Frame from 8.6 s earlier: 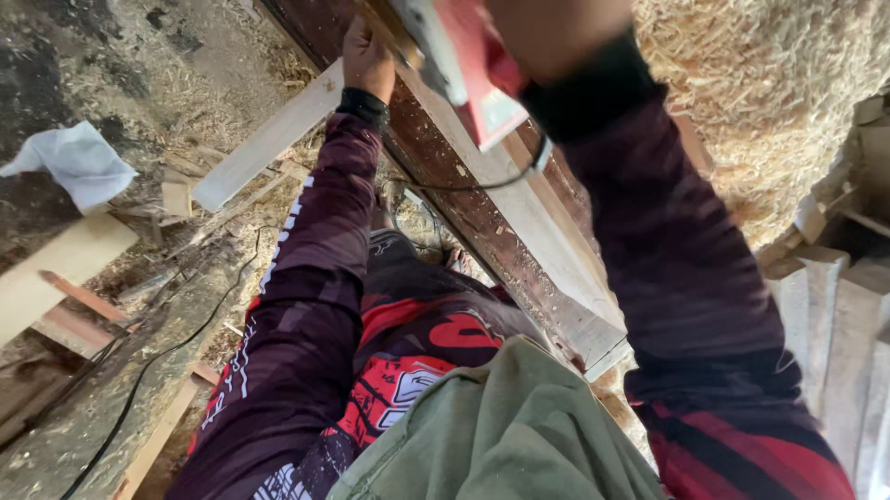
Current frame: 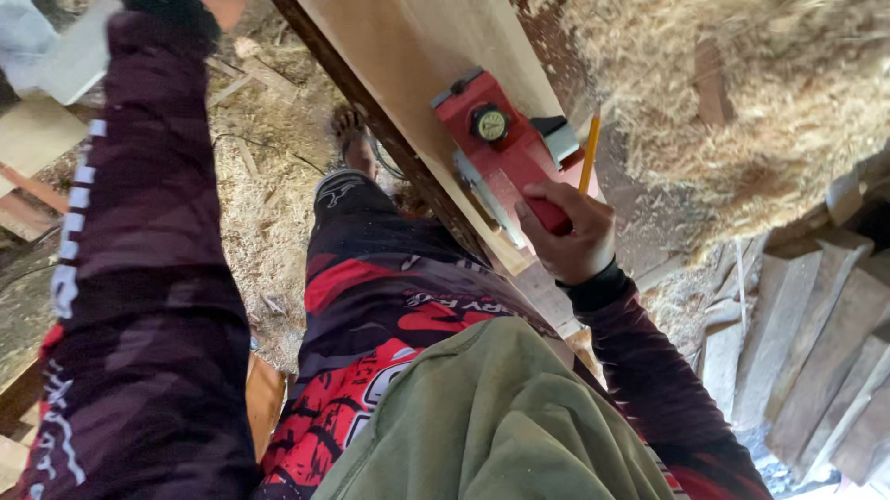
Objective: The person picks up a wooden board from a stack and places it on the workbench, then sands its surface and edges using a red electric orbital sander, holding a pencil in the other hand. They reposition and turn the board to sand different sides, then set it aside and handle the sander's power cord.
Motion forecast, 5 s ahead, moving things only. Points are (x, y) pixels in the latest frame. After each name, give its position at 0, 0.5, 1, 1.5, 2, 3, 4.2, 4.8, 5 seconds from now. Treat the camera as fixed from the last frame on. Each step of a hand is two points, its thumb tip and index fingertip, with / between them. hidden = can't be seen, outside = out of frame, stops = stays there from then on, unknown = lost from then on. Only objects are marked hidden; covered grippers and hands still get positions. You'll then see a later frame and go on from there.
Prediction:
red electric sander: (512, 156) outside outside (607, 288) (589, 215) outside (611, 186) outside outside
wide wooden board: (424, 76) (430, 112) (426, 116) (444, 112) (446, 116) (407, 87) (411, 87) (408, 53) (407, 49)
yellow pencil: (590, 153) outside (609, 169) (665, 299) (640, 226) hidden (654, 201) outside outside
right hand: (522, 205)/(535, 188) outside outside (600, 326)/(615, 316) (571, 267)/(586, 253) outside (589, 254)/(601, 234) (535, 83)/(549, 58) outside

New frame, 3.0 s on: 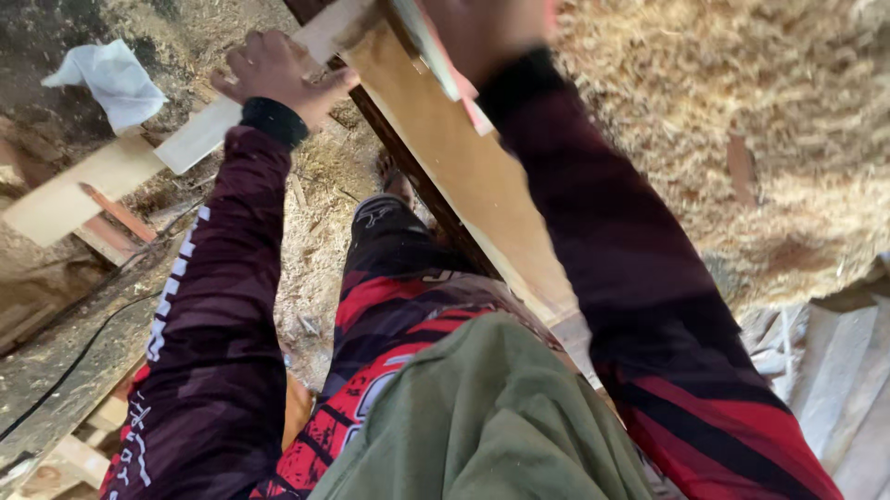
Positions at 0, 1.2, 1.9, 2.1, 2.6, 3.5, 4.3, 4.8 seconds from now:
red electric sander: (438, 42) (612, 268) (565, 125) (540, 62) (622, 177) (709, 298) (722, 305) (722, 305)
wide wooden board: (459, 167) (437, 159) (458, 146) (459, 145) (447, 154) (479, 136) (460, 186) (524, 214)
yellow pencil: hidden (685, 275) (652, 111) (634, 37) hidden hidden (632, 250) (668, 302)
left hand: (352, 77)/(281, 38) (297, 87)/(227, 55) (348, 106)/(275, 72) (353, 104)/(280, 71) (344, 98)/(285, 76) (361, 37)/outside (360, 125)/(305, 99) (434, 114)/(411, 94)
right hand: (430, 27)/(446, 37) (620, 321)/(632, 304) (573, 176)/(588, 158) (546, 112)/(563, 87) unknown

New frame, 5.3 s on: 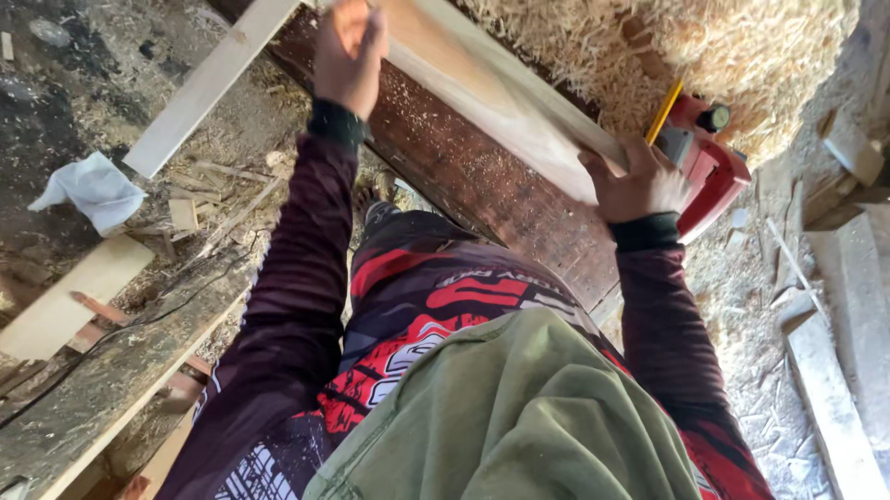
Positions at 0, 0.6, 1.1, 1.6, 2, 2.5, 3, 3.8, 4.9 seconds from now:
wide wooden board: (487, 90) (484, 133) (442, 105) (444, 106) (452, 111) (428, 146) (421, 177) (382, 433) outside
yellow pencil: (663, 111) (628, 117) (465, 12) (523, 153) (600, 182) (555, 134) (524, 121) (368, 368) (457, 489)
left hand: (382, 22)/(362, 5) (394, 141)/(381, 141) (369, 159)/(365, 163) (360, 78)/(348, 78) (371, 33)/outside (319, 166)/(293, 166) (396, 216)/(375, 219) (433, 465)/(426, 456) outside
right hand: (579, 156)/(615, 147) (585, 145)/(598, 141) (459, 51)/(460, 25) (525, 193)/(513, 169) (581, 225)/(594, 191) (541, 167)/(536, 143) (521, 157)/(510, 142) (379, 369)/(375, 370) (478, 480)/(467, 479)

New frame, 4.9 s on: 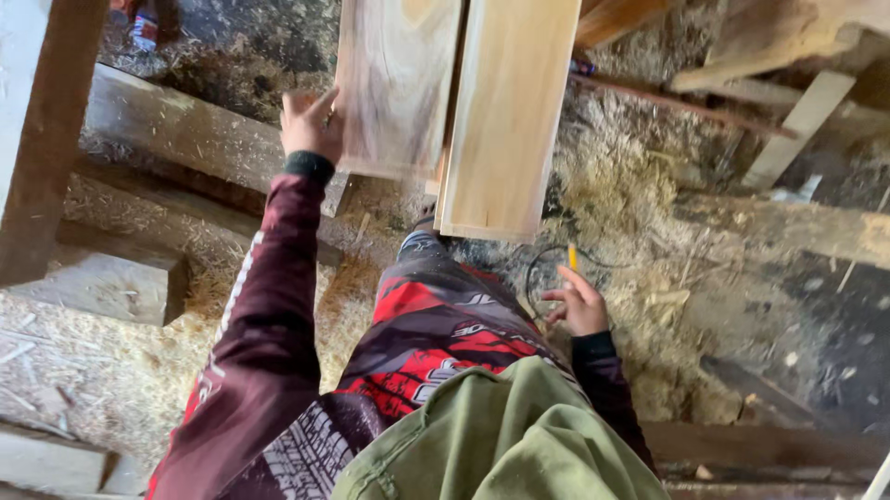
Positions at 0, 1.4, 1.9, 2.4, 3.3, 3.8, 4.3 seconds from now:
red electric sander: hidden outside outside (539, 222) (526, 90) stops
wide wooden board: (396, 76) (395, 123) stops
black power cord: outside outside outside outside (511, 278) (579, 391) (676, 399)
left hand: (344, 114)/(335, 92) (363, 316)/(343, 313) (466, 217)/(458, 177) (421, 87)/(410, 49) (419, 134)/(401, 90) (552, 343)/(555, 339) (643, 276)/(634, 277)
right hand: (566, 289)/(560, 268) outside outside (547, 245)/(562, 236) (512, 329)/(515, 327) (550, 400)/(552, 394) (584, 357)/(597, 345)

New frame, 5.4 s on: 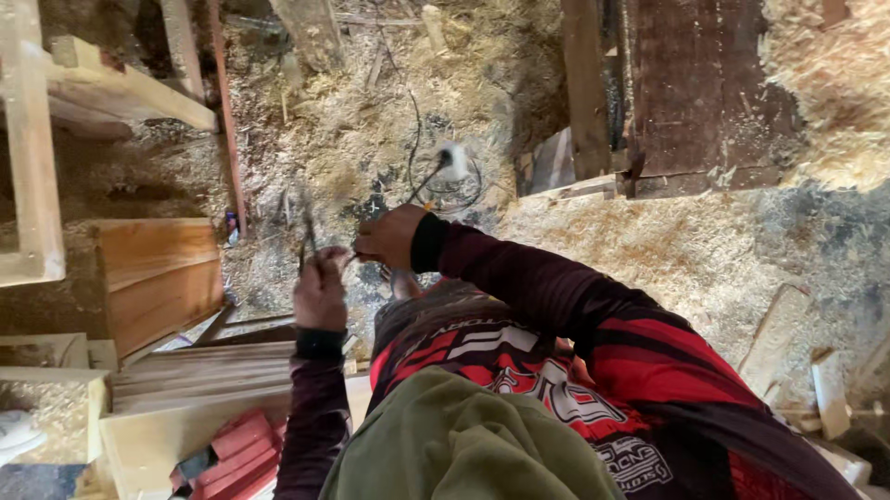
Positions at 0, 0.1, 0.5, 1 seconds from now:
black power cord: (341, 257) (326, 236) (173, 292) (279, 185)
left hand: (329, 263)/(336, 258) (333, 257)/(333, 253) (219, 273)/(231, 287) (374, 236)/(395, 213)
right hand: (377, 249)/(375, 245) (364, 243)/(359, 241) (523, 264)/(525, 250) (550, 312)/(545, 300)

